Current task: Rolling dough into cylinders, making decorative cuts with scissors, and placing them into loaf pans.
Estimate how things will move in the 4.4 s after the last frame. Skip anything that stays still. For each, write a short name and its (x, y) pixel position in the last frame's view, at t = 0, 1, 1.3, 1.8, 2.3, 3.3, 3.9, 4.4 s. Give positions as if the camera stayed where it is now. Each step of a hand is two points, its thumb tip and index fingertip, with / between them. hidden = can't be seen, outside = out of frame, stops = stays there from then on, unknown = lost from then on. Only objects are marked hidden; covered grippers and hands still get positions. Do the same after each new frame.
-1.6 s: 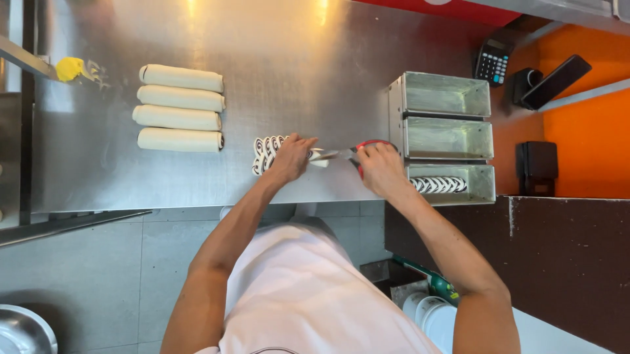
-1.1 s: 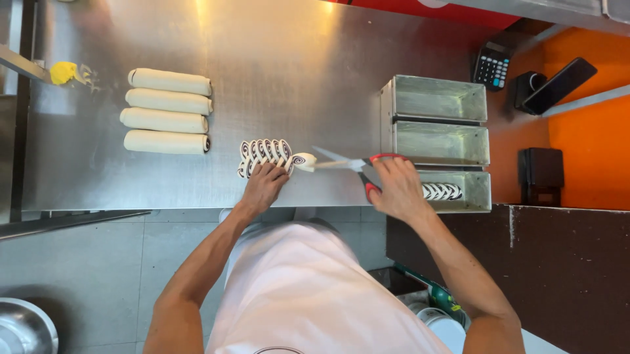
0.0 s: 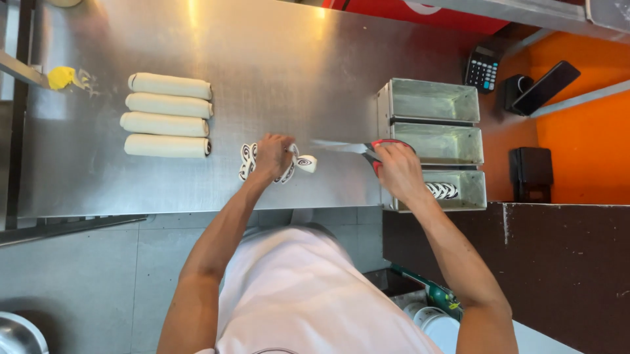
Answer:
red-handled scissors: (360, 148) (350, 152) (368, 155) (353, 170) (368, 137) (339, 146) stops
left hand: (290, 155)/(293, 143) (303, 162)/(310, 151) (298, 179)/(301, 178) (314, 173)/(319, 159) (302, 159)/(306, 148) (265, 156)/(274, 142) (244, 208)/(251, 203) (272, 191)/(277, 181)
right hand: (378, 165)/(375, 151) (368, 162)/(363, 152) (390, 179)/(392, 156) (374, 191)/(374, 165) (381, 157)/(382, 148) (301, 175)/(302, 172) (286, 198)/(285, 185) (282, 195)/(276, 181)

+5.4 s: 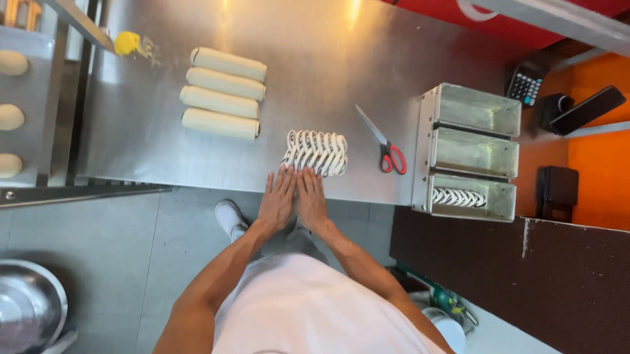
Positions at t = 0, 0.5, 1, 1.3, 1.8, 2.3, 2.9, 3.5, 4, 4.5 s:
left hand: (292, 196)/(297, 174) (332, 199)/(332, 181) (311, 192)/(315, 175) (304, 193)/(308, 177) (267, 183)/(264, 173) (221, 210)/(216, 199) (245, 190)/(242, 178) (333, 152)/(334, 138) (334, 156)/(329, 139) (333, 157)/(334, 144)
right hand: (302, 192)/(300, 175) (342, 193)/(338, 180) (324, 189)/(320, 175) (317, 185)/(313, 173) (315, 103)/(322, 81) (291, 101)/(295, 80) (283, 98)/(283, 85) (337, 142)/(339, 134) (328, 145)/(330, 140) (333, 152)/(337, 141)

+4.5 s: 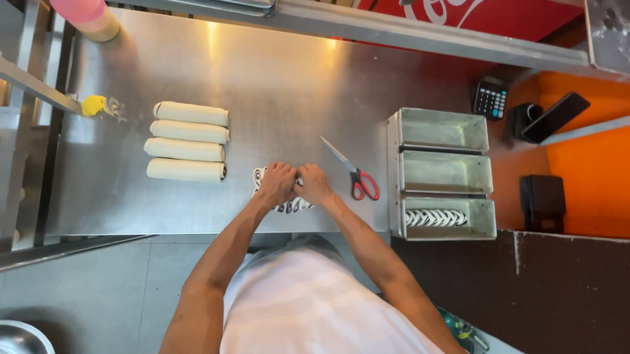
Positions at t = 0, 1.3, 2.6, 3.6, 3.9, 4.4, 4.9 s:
snipped swirl-patterned dough loaf: (290, 192) (278, 197) (281, 198) (288, 185) (293, 178) (294, 148) (292, 135)
left hand: (294, 191)/(293, 178) (266, 191)/(259, 179) (282, 192)/(277, 178) (288, 203)/(283, 165) (287, 181)/(283, 148) (292, 154)/(288, 121) (288, 132)/(285, 107)
right hand: (293, 186)/(296, 175) (257, 180)/(261, 176) (276, 181)/(282, 176) (290, 203)/(292, 164) (295, 182)/(294, 147) (293, 154)/(299, 117) (293, 135)/(297, 106)

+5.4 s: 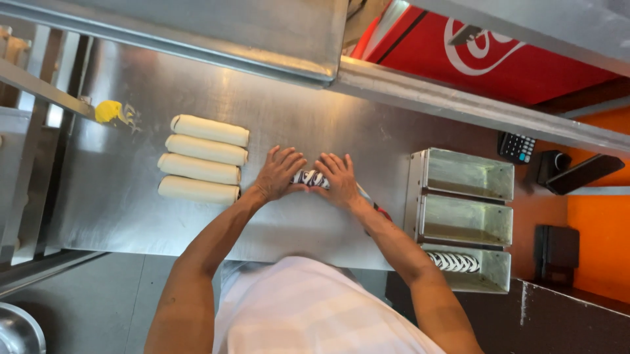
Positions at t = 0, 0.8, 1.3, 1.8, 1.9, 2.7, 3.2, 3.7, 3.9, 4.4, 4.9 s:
snipped swirl-patterned dough loaf: (309, 178) (300, 190) (292, 244) (301, 248) (306, 254) (300, 249) (295, 246) (307, 244) (311, 246) (304, 244) (311, 231)
left hand: (308, 188)/(304, 161) (285, 210)/(284, 178) (274, 251)/(281, 231) (301, 277)/(295, 249) (286, 258)/(274, 244) (264, 240)/(267, 234) (248, 232)/(257, 228) (288, 262)/(294, 234) (292, 259)/(296, 238) (302, 258)/(307, 236) (307, 245)/(302, 221)
right hand: (310, 186)/(315, 160) (315, 211)/(317, 183) (311, 256)/(306, 232) (317, 273)/(327, 251) (343, 258)/(351, 243) (335, 256)/(342, 244) (334, 261)/(344, 244) (330, 258)/(321, 234) (335, 258)/(322, 239) (304, 252)/(306, 232) (311, 240)/(312, 218)

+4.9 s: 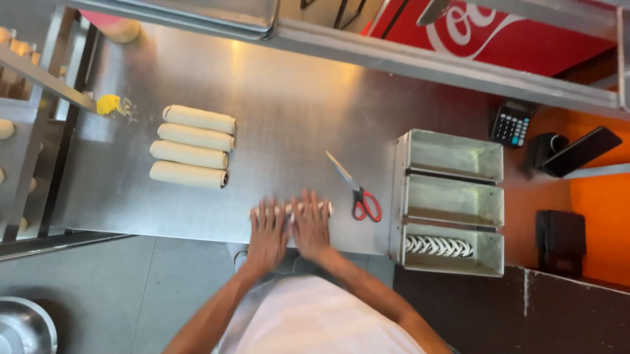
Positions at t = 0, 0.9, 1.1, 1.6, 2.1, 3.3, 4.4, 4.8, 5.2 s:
snipped swirl-patterned dough loaf: (291, 209) (286, 218) (288, 218) (290, 220) (293, 223) (290, 222) (288, 211) (292, 209) (321, 203)
left hand: (288, 224)/(283, 199) (284, 243)/(278, 210) (277, 247)/(272, 216) (254, 223)/(250, 213) (255, 218)/(249, 220) (269, 232)/(278, 213) (289, 227)/(305, 205) (264, 224)/(271, 199) (304, 213)/(314, 196)
right hand: (291, 217)/(292, 196) (289, 235)/(291, 209) (298, 242)/(298, 215) (329, 221)/(330, 210) (331, 220)/(332, 211) (310, 230)/(301, 214) (322, 223)/(312, 208) (314, 228)/(315, 201) (345, 215)/(340, 201)

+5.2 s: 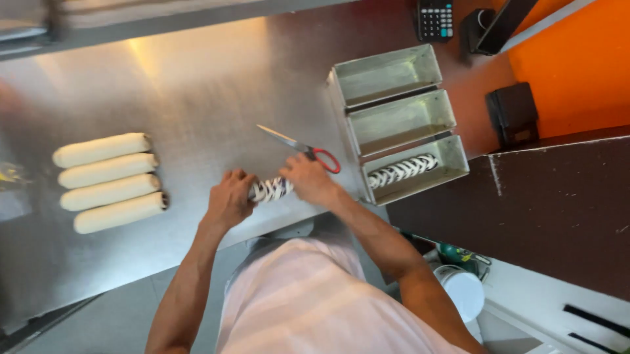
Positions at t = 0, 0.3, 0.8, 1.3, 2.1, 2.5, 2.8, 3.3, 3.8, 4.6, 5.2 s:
snipped swirl-patterned dough loaf: (270, 189) (397, 124) (396, 129) (398, 128) (383, 134) (396, 130) (397, 128) (403, 130) (385, 140) (380, 135) (380, 135)
left hand: (256, 207)/(258, 186) (381, 141)/(382, 121) (383, 139)/(382, 130) (410, 130)/(412, 128) (273, 204)/(264, 185) (364, 152)/(362, 134) (373, 134)/(378, 125) (382, 141)/(394, 121) (234, 222)/(213, 199) (61, 227)/(59, 229) (91, 213)/(79, 217)
right hand: (300, 189)/(288, 179) (419, 128)/(410, 113) (419, 130)/(408, 117) (435, 120)/(426, 113) (383, 129)/(382, 128) (419, 112)/(416, 100) (488, 125)/(491, 116) (429, 122)/(428, 118) (380, 140)/(378, 138) (412, 261)/(409, 257) (170, 224)/(166, 217)

